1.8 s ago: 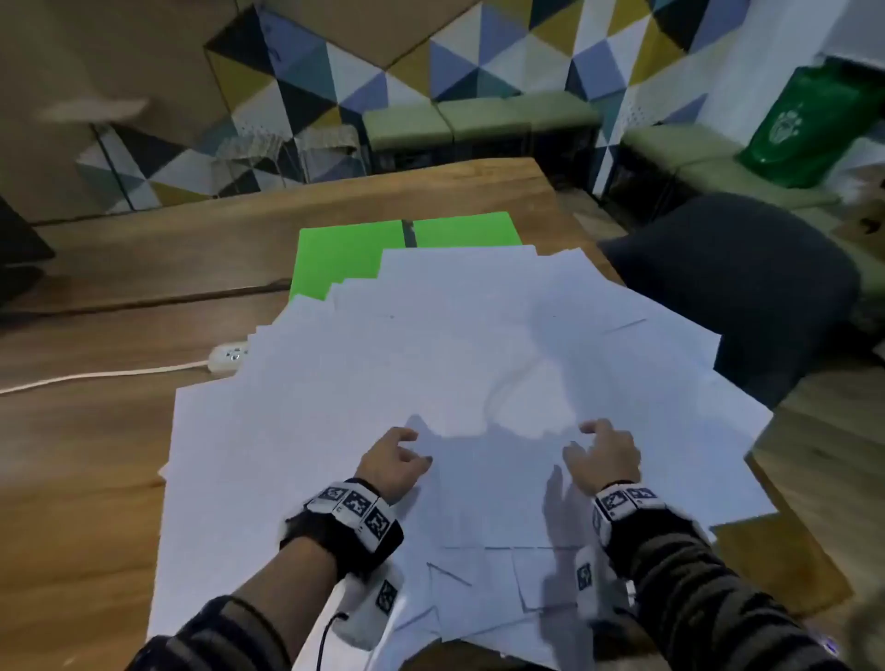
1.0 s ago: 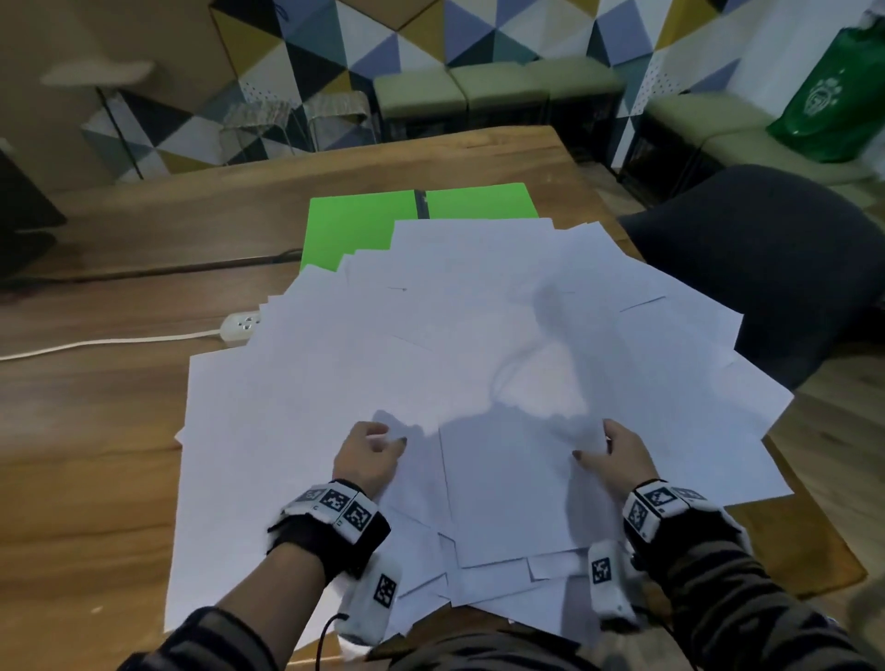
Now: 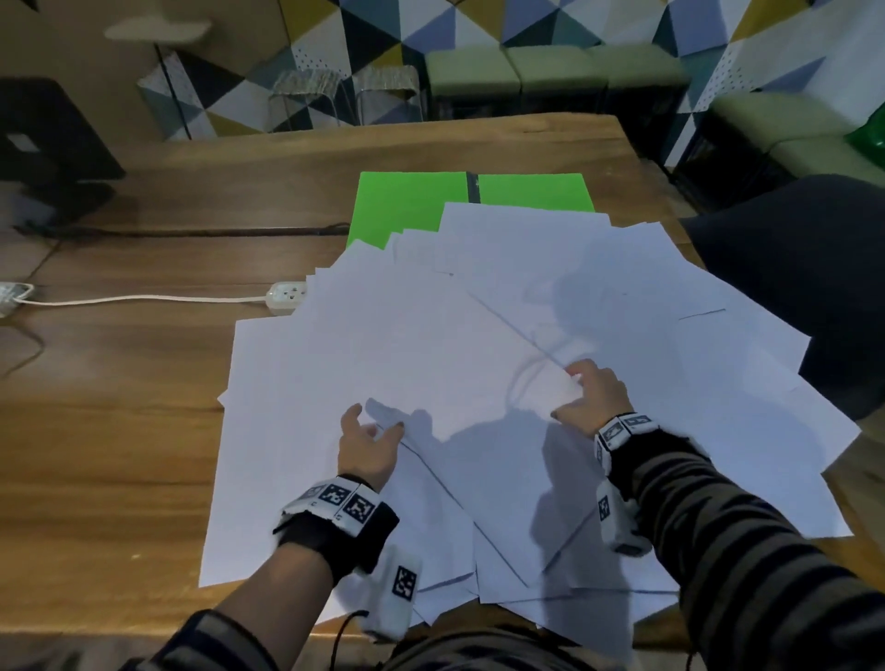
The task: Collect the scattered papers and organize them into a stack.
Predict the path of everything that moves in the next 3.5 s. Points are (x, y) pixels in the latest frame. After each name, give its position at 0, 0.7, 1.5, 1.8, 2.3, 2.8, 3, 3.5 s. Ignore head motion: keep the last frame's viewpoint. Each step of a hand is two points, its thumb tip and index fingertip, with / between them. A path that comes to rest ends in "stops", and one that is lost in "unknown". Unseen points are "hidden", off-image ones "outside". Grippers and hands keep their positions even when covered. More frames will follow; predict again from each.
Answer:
stack of white papers: (491, 422) (433, 445) (414, 454) (405, 444) (395, 429) (393, 439) (391, 442) (387, 385)
left hand: (404, 425)/(361, 406) (362, 418)/(300, 403) (357, 433)/(314, 402) (344, 437)/(314, 414) (340, 432)/(297, 406) (338, 439)/(291, 413) (328, 432)/(276, 412) (315, 378)/(323, 367)
right hand: (556, 413)/(569, 373) (500, 425)/(536, 398) (483, 450)/(500, 442) (482, 441)/(492, 444) (521, 391)/(545, 363) (474, 406)/(495, 418) (456, 435)/(457, 428) (468, 407)/(476, 416)

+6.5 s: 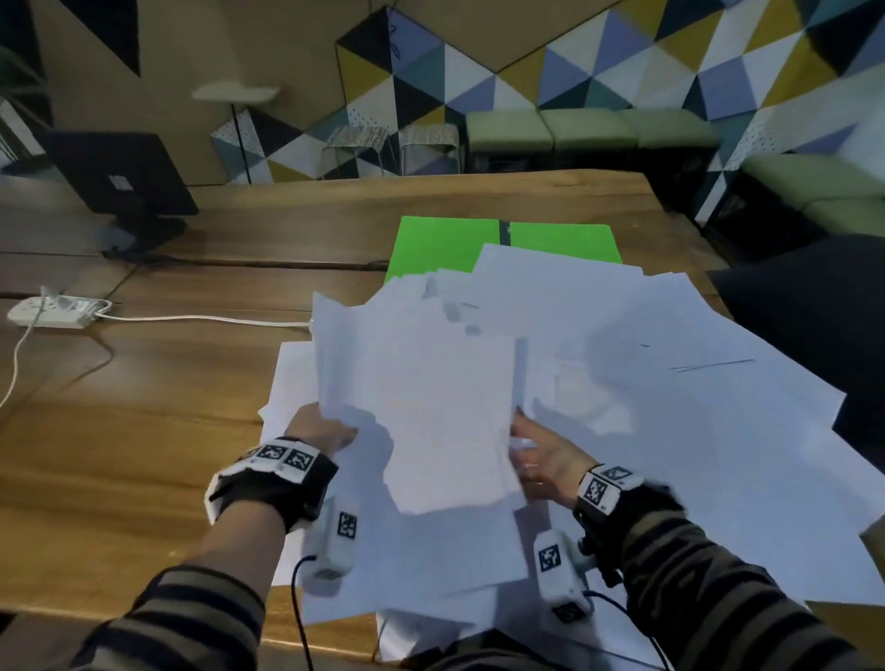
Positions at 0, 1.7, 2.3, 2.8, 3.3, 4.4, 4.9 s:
stack of white papers: (418, 443) (443, 325) (462, 274) (479, 230) (437, 399) (428, 460) (464, 388)
left hand: (360, 432)/(354, 431) (403, 313)/(417, 314) unknown

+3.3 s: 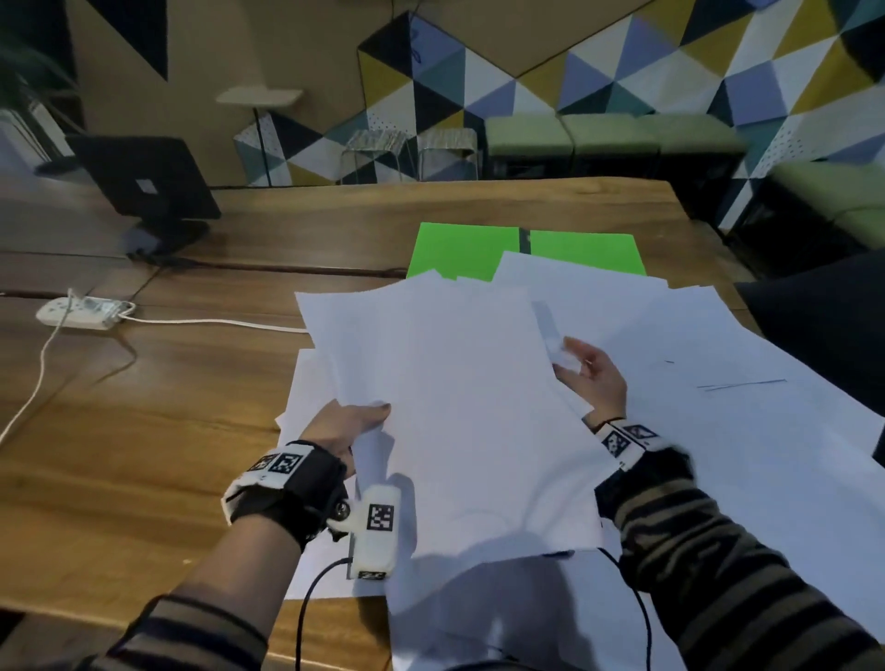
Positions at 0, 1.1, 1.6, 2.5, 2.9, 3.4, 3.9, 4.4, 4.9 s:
stack of white papers: (456, 415) (445, 476) (485, 405) (487, 473) (489, 477) (485, 484) (480, 597) (490, 495) (499, 497)
white paper sheet: hidden hidden hidden (654, 534) (671, 497) (696, 435) (512, 312) hidden hidden
left hand: (391, 414)/(393, 415) (406, 469)/(398, 459) (448, 441)/(453, 416) (441, 479)/(447, 478) (450, 488)/(456, 482) (443, 480)/(452, 472) (419, 454)/(418, 484) (455, 453)/(442, 473) (447, 478)/(440, 481)
right hand: (555, 366)/(555, 341) (529, 495)/(529, 469) (512, 435)/(516, 407) (730, 530)/(775, 550) (737, 494)/(757, 501) (777, 402)/(780, 382) (629, 321)/(632, 310) (558, 488)/(570, 466) (624, 455)/(644, 453)

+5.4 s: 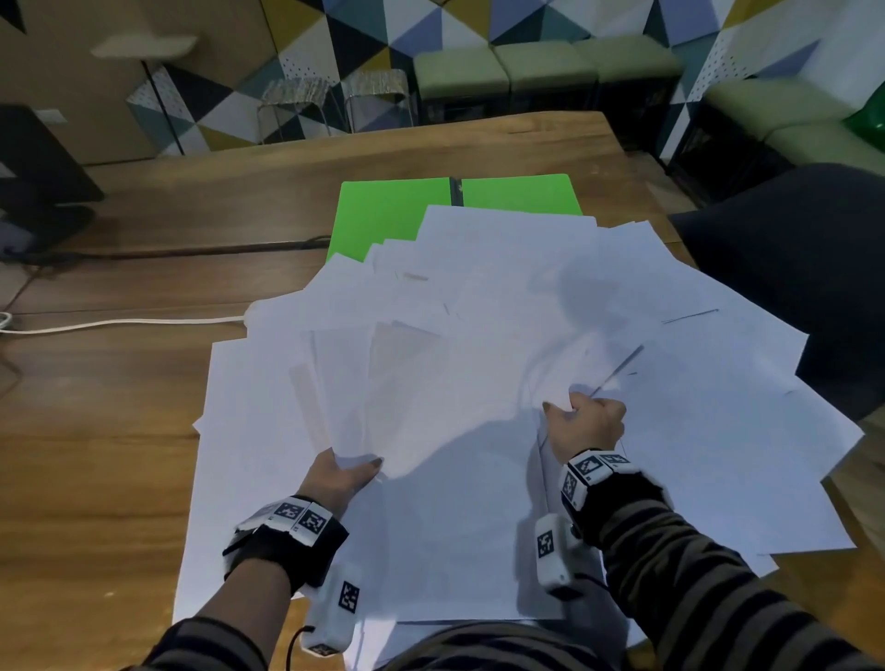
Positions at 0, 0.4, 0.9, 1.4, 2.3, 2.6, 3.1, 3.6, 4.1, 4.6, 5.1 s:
stack of white papers: (440, 470) (435, 469) (433, 474) (405, 458) (377, 526) (383, 544) (439, 431) (444, 432) (432, 404) (427, 436) (438, 454)
bunch of white sheets: (532, 339) (505, 299) (564, 265) (523, 261) (451, 295) (451, 353) (447, 396) hidden hidden hidden hidden
left hand: (381, 460)/(380, 459) (382, 461)/(381, 471) (373, 461)/(369, 467) (340, 451)/(327, 454) (304, 456)/(302, 449) (293, 422)/(293, 432) (349, 447)/(341, 437) (360, 463)/(362, 447) (357, 441)/(359, 418) (352, 467)/(344, 454) (374, 458)/(367, 452)
right hand: (549, 405)/(560, 411) (574, 362)/(572, 379) (677, 299)/(669, 301) (677, 256)/(660, 235) (600, 312)/(590, 302) (593, 368)/(581, 367) (550, 393)/(573, 372) (548, 400)/(543, 410) (572, 389)/(609, 401) (594, 363)/(592, 364) (540, 401)/(529, 408)

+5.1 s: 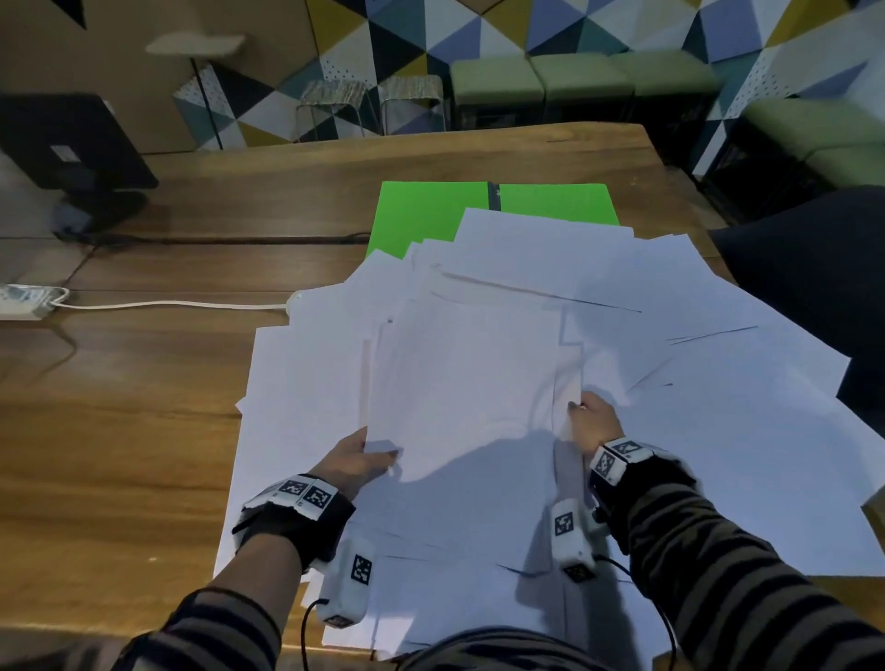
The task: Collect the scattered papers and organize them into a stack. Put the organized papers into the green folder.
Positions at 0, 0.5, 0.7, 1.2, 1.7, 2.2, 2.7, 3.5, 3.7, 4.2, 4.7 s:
stack of white papers: (470, 450) (490, 321) (514, 237) (499, 291) (492, 301) (490, 308) (491, 308) (468, 309) (472, 332) (464, 351) (507, 365)
left hand: (410, 449)/(402, 443) (405, 371)/(416, 346) (430, 328)/(429, 301) (451, 310)/(425, 272) (453, 335)/(421, 301) (444, 296)/(392, 248) (439, 288)/(402, 247) (416, 367)/(412, 354) (393, 383)/(375, 363) (272, 451)/(226, 458) (313, 444)/(271, 431)
right hand: (573, 406)/(561, 412) (556, 347)/(580, 310) (558, 314)/(595, 280) (560, 309)/(602, 269) (542, 335)/(565, 314) (576, 275)/(677, 199) (599, 235)/(671, 165) (524, 367)/(525, 366) (515, 380)/(518, 374) (495, 388)/(510, 375) (532, 407)/(540, 398)

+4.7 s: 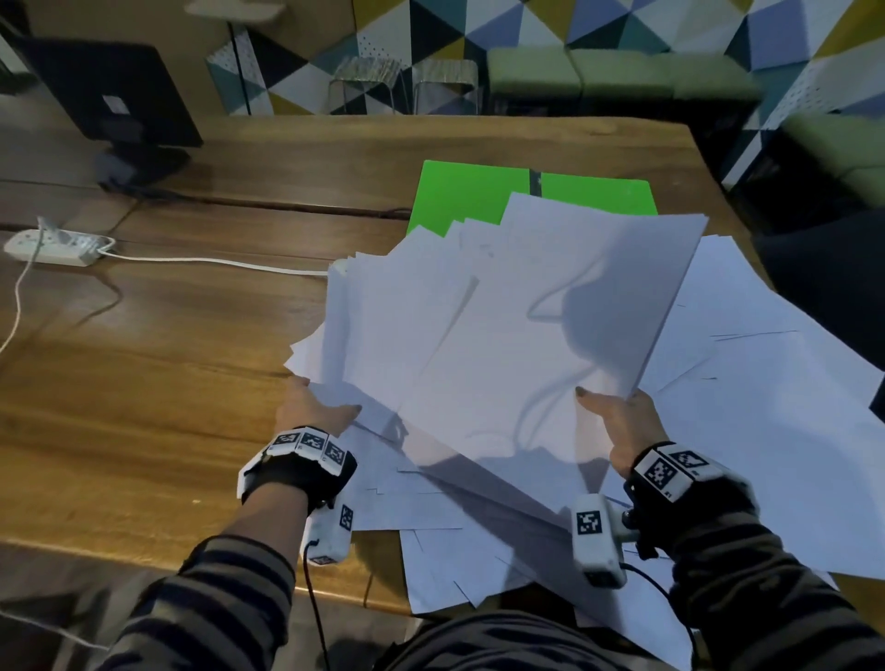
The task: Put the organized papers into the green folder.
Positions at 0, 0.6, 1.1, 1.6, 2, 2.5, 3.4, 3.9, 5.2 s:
stack of white papers: (553, 346) (457, 360) (320, 334) (324, 387) (319, 420) (296, 412) stops
fanned bunch of white sheets: hidden hidden (508, 362) (508, 362) (482, 369) (471, 365) (516, 345) (508, 286) (525, 322)
left hand: (353, 407)/(311, 391) (370, 349)/(357, 344) (255, 404)/(258, 381) (256, 435)/(260, 417) (245, 455)/(220, 421) (415, 356)/(420, 382) (462, 371)/(455, 357) (418, 287)/(441, 268) (407, 342)/(398, 325)
right hand: (576, 388)/(583, 381) (487, 395)/(494, 386) (450, 471)/(456, 392) (441, 476)/(440, 406) (468, 440)/(449, 411) (520, 400)/(507, 376) (531, 466)/(530, 403) (542, 450)/(545, 391) (588, 383)/(575, 427)

